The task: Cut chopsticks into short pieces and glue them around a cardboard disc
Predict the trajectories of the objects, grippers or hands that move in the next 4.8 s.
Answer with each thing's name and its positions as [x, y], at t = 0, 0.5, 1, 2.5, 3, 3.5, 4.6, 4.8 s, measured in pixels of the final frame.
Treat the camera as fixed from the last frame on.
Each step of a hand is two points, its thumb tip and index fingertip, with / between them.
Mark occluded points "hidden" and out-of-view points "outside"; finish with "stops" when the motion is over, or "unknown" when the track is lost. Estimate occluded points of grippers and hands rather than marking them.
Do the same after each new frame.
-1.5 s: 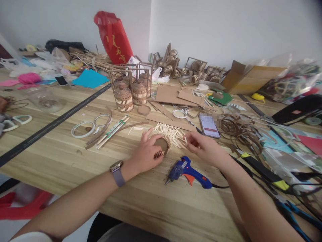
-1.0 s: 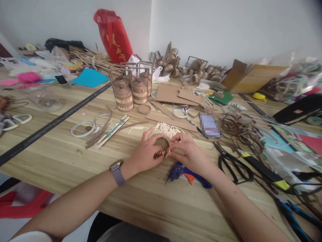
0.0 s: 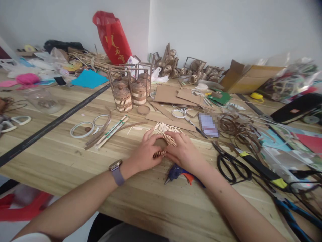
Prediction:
blue hot glue gun: [181, 172] [181, 172] [181, 172] [189, 159] [186, 160] stops
left hand: [161, 155]/[161, 156] [160, 155]/[161, 156] [161, 153]/[160, 155] [159, 153]/[160, 129] stops
right hand: [166, 151]/[167, 153] [165, 152]/[166, 153] [171, 150]/[166, 142] [183, 166]/[183, 165] [181, 165]/[183, 168] stops

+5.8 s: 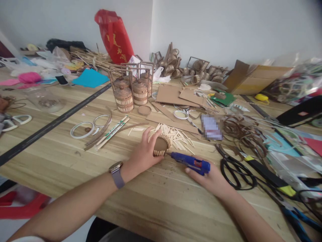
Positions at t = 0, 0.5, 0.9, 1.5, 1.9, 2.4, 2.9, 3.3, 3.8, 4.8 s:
blue hot glue gun: [193, 162] [191, 175] [179, 178] stops
short chopstick piece: hidden hidden [189, 148] [183, 150] [170, 158] stops
left hand: [160, 156]/[161, 130] [161, 156]/[161, 131] [162, 157]/[162, 131] [163, 158]/[163, 132] [165, 162]/[166, 135] stops
right hand: [184, 167]/[186, 168] [194, 162]/[196, 169] [192, 148]/[190, 148] [187, 147]/[185, 149] [174, 155]/[171, 158] [170, 156]/[167, 158] [170, 157]/[169, 157] stops

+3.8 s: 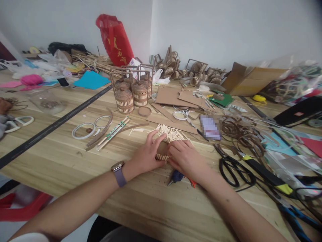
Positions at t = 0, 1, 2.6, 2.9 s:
blue hot glue gun: [178, 176] [178, 176] [189, 172] [189, 172]
cardboard disc ringed with sticks: [163, 151] [163, 150] [162, 138] [169, 114]
left hand: [164, 161]/[167, 135] [164, 161]/[166, 134] [165, 147]/[157, 119] [171, 122]/[165, 100]
right hand: [170, 157]/[171, 158] [169, 157]/[171, 158] [192, 167]/[203, 176] [201, 158]/[209, 168]

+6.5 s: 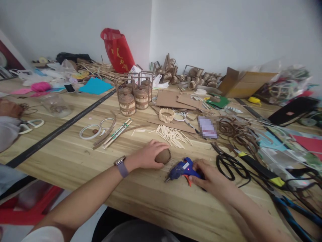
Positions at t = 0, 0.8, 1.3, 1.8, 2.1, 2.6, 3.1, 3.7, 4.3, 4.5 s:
blue hot glue gun: [185, 169] [193, 164] [190, 167] [189, 168] [189, 168] [189, 168] [189, 168] [189, 169] [193, 162] [195, 163]
right hand: [190, 176]/[193, 175] [186, 170]/[190, 172] [184, 172]/[190, 175] [183, 171]/[189, 175] [182, 172]/[190, 175] [182, 171]/[188, 174] [182, 171]/[189, 175] [182, 172]/[190, 175] [185, 166]/[190, 169] [190, 165]/[189, 165]

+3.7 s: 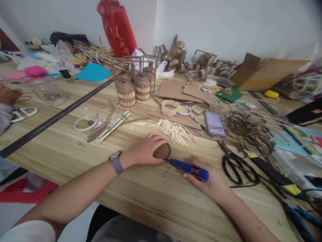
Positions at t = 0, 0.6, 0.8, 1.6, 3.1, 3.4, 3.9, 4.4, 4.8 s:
blue hot glue gun: [191, 169] [197, 163] [198, 164] [186, 176] stops
plain rimmed cardboard disc: [162, 151] [162, 151] [162, 151] [167, 151] [169, 148] stops
short chopstick piece: hidden hidden hidden [181, 140] [175, 154] stops
left hand: [164, 163]/[170, 143] [164, 163]/[171, 143] [164, 163]/[170, 143] [165, 162]/[174, 143] [168, 158]/[178, 140] [167, 158]/[177, 141] [167, 158]/[178, 141] stops
right hand: [183, 171]/[191, 175] [187, 165]/[191, 169] [193, 167]/[191, 164] [184, 140]/[184, 144] [176, 154]/[174, 156] [173, 155]/[172, 158] [173, 155]/[174, 157] [172, 154]/[174, 158] [191, 148]/[194, 152]

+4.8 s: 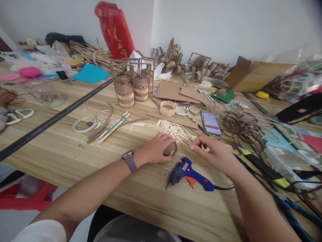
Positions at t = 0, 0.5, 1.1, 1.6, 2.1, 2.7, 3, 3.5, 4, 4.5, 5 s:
blue hot glue gun: [187, 171] [187, 169] [200, 158] [200, 156] [198, 158] [198, 157] [198, 157] [199, 154] [195, 168] stops
right hand: [190, 146]/[193, 151] [202, 176]/[199, 175] [195, 166]/[194, 166] [194, 163]/[189, 161] [194, 163]/[191, 164] [193, 163]/[190, 162] [194, 163]/[191, 163] [194, 159]/[191, 158] [195, 170]/[195, 170] [191, 143]/[189, 146] [192, 146]/[187, 144]

